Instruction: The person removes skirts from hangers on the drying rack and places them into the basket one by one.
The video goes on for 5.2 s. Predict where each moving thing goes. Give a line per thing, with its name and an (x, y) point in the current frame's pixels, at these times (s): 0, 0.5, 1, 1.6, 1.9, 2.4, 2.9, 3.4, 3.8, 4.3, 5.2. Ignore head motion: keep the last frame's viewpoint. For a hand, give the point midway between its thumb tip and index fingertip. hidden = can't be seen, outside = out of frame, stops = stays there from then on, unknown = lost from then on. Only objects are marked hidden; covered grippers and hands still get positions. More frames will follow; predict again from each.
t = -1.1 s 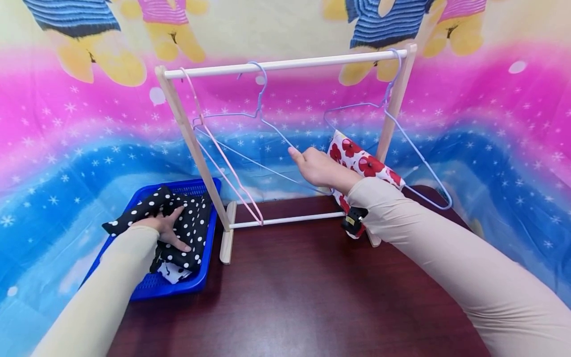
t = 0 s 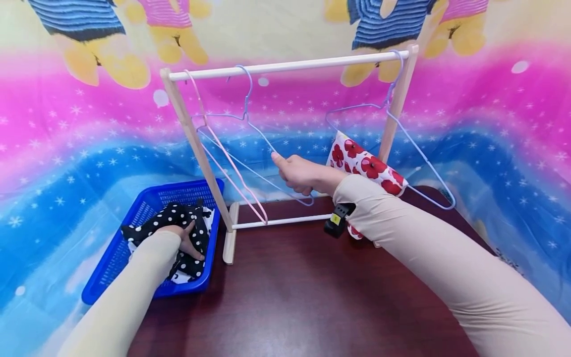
black polka-dot skirt: (175, 222) (174, 222) (173, 221) (175, 222) (175, 221) (173, 221) (174, 221) (179, 243) (179, 244) (180, 246) (161, 234)
light blue wire hanger: (245, 121) (237, 121) (228, 122) (219, 125) (214, 126) (210, 126) (212, 125) stops
left hand: (201, 240) (202, 241) (200, 240) (200, 241) (200, 241) (200, 240) (198, 237) (195, 229) (192, 216) (197, 206) (213, 208)
right hand: (283, 166) (271, 169) (260, 172) (249, 176) (245, 179) (237, 183) (236, 182) (238, 177) (240, 170) (247, 157) (267, 168)

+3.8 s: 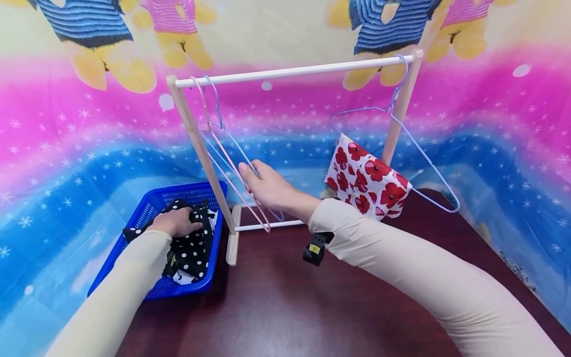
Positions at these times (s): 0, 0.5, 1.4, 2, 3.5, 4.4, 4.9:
black polka-dot skirt: (185, 245) (187, 247) (173, 237) stops
left hand: (196, 218) (201, 209) (217, 211) (231, 217) (269, 229) (286, 233) (294, 235)
right hand: (244, 173) (251, 160) (271, 170) (290, 181) (329, 192) (344, 179) (362, 163)

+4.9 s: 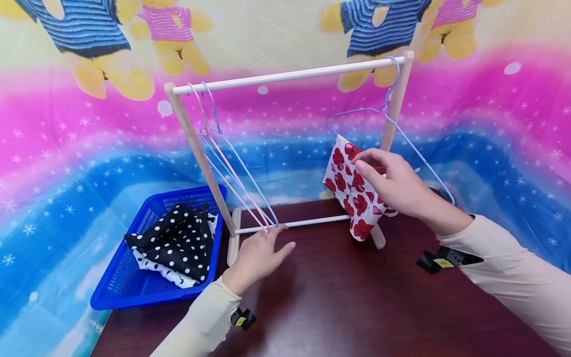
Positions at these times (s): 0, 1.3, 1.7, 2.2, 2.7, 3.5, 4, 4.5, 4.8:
lavender wire hanger: (385, 113) (385, 113) (385, 113) (383, 113) (382, 113) (380, 113) (378, 114) (374, 115) (373, 114)
left hand: (293, 236) (316, 239) (322, 240) (330, 242) (332, 243) (338, 236) (338, 236) (336, 231) (334, 231)
right hand: (357, 163) (413, 139) (411, 143) (408, 147) (408, 148) (407, 152) (407, 153) (403, 156) (401, 157)

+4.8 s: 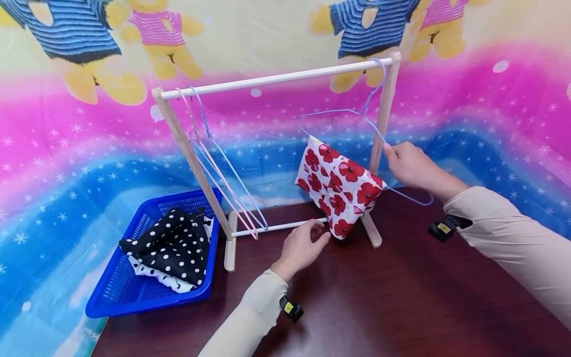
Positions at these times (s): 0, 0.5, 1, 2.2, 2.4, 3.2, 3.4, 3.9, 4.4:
lavender wire hanger: (364, 115) (360, 116) (356, 116) (351, 115) (351, 115) (351, 114) (352, 115) (344, 116) (337, 117)
white skirt with red flowers: (338, 184) (336, 184) (333, 185) (327, 184) (327, 184) (330, 183) (335, 183) (328, 187) (319, 187)
right hand: (393, 156) (390, 157) (386, 158) (376, 159) (375, 159) (374, 153) (375, 150) (371, 157) (367, 159)

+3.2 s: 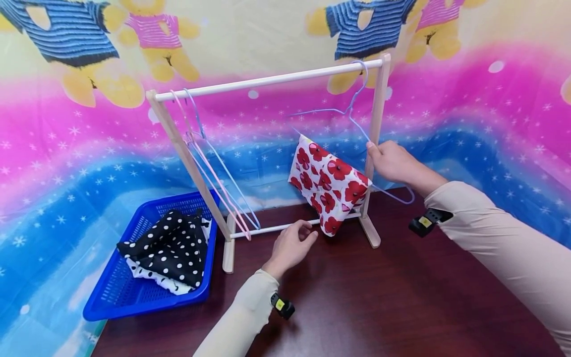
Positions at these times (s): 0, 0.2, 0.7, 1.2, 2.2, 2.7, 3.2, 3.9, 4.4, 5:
lavender wire hanger: (348, 115) (349, 116) (341, 117) (334, 118) (325, 122) (317, 122) (311, 124) (305, 125) (301, 125) (300, 125)
white skirt with red flowers: (327, 183) (332, 183) (325, 187) (316, 188) (306, 190) (299, 194) (294, 196) (290, 197) (286, 195) (287, 193)
left hand: (318, 230) (318, 230) (318, 231) (317, 231) (312, 231) (302, 228) (294, 226) (289, 226) (285, 227) (284, 224)
right hand: (371, 153) (372, 151) (368, 158) (364, 160) (355, 163) (347, 165) (342, 167) (337, 169) (334, 167) (332, 166)

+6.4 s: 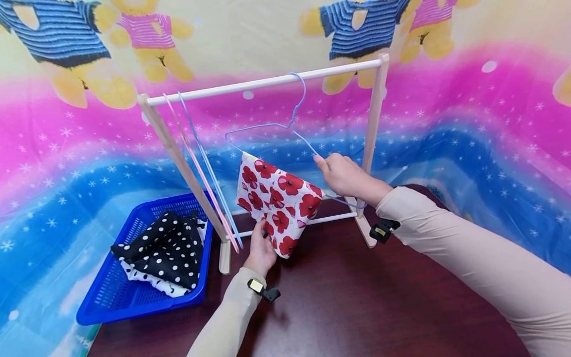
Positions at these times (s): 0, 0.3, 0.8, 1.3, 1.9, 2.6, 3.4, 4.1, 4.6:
white skirt with red flowers: (277, 201) (274, 205) (273, 205) (273, 205) (274, 209) (271, 211) (269, 214) stops
left hand: (270, 220) (265, 217) (258, 215) (258, 216) (257, 219) (254, 224) (253, 230) (251, 232) (248, 233)

